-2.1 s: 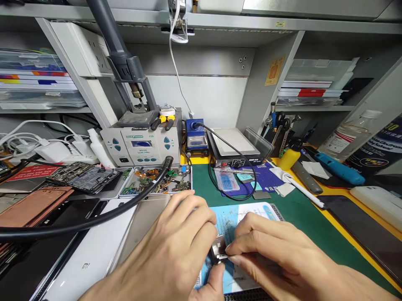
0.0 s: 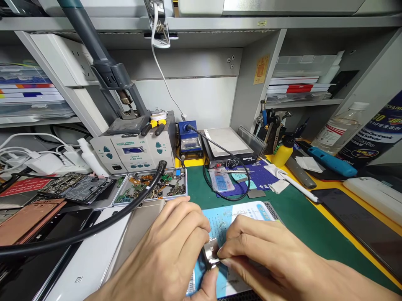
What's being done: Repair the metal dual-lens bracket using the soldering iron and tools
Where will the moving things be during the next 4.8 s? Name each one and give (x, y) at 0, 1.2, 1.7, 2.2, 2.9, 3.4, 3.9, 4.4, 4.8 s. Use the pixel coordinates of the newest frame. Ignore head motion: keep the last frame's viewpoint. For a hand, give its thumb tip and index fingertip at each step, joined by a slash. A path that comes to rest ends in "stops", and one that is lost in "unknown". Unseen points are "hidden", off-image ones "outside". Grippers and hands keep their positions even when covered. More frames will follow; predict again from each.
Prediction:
metal dual-lens camera bracket: (211, 253) hidden hidden hidden (215, 240) (216, 233) (214, 246) (216, 251) (235, 226)
double-edge razor blade: hidden hidden hidden hidden hidden (230, 222) (229, 231) (229, 233) hidden

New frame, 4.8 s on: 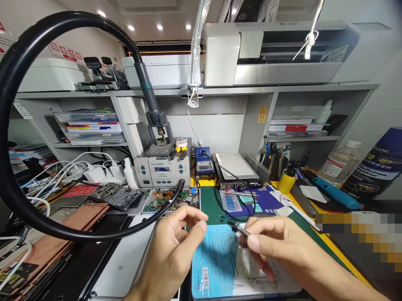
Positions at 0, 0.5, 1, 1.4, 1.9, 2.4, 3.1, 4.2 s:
metal dual-lens camera bracket: (240, 231) (238, 241) (238, 249) (238, 244) (238, 241) (239, 242) (239, 241) (232, 243)
left hand: (208, 219)/(208, 225) (223, 235)/(224, 248) (226, 237)/(219, 254) (224, 235)/(219, 250) (221, 243)/(219, 255) (222, 251)/(218, 256) (226, 251)/(218, 259) (227, 243)/(227, 241)
right hand: (245, 242)/(247, 253) (249, 237)/(246, 253) (244, 240)/(243, 259) (246, 237)/(243, 255) (245, 235)/(244, 251) (245, 236)/(246, 252) (245, 234)/(247, 251) (241, 241)/(251, 264)

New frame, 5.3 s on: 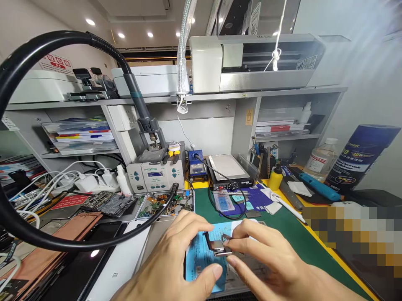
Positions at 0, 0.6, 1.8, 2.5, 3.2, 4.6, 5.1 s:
metal dual-lens camera bracket: (218, 247) (214, 247) (211, 256) (213, 263) stops
double-edge razor blade: (226, 239) (224, 238) (221, 238) (224, 246) (226, 245) hidden (220, 269)
left hand: (208, 271)/(217, 241) (207, 257)/(214, 240) (205, 264)/(208, 255) (206, 273)/(208, 263) (209, 263)/(210, 258) (208, 264)/(212, 261) (208, 262)/(212, 262)
right hand: (237, 258)/(226, 253) (235, 257)/(222, 248) (232, 254)/(222, 250) (227, 247)/(224, 254) (227, 247)/(227, 257) unknown

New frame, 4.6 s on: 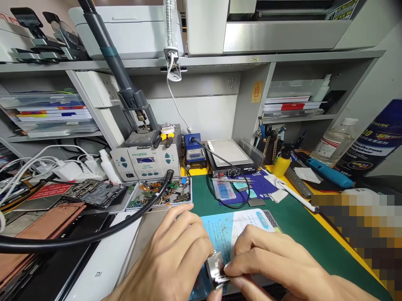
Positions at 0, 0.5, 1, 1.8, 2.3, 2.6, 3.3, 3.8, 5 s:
metal dual-lens camera bracket: (217, 269) (217, 269) (217, 267) (216, 261) (216, 262) (216, 260) (217, 263) (216, 262) (216, 267)
double-edge razor blade: hidden (224, 278) hidden hidden hidden hidden (226, 268) (224, 269) (235, 274)

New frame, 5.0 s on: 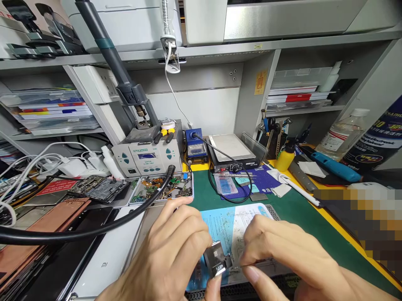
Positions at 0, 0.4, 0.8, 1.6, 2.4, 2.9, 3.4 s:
metal dual-lens camera bracket: (217, 260) (218, 259) (219, 260) (220, 261) (226, 267) stops
double-edge razor blade: (236, 267) (249, 248) (245, 255) (245, 250) (236, 252) stops
left hand: (207, 258)/(216, 254) (211, 259)/(216, 253) (207, 259)/(218, 251) (207, 257)/(221, 249) (214, 275)/(219, 258) (213, 273)/(218, 257) (211, 272)/(218, 257)
right hand: (257, 259)/(252, 271) (253, 243)/(253, 257) (260, 252)/(256, 265) (246, 250)/(251, 261) (236, 254)/(233, 255) (238, 256)/(230, 251) (236, 252)/(228, 251)

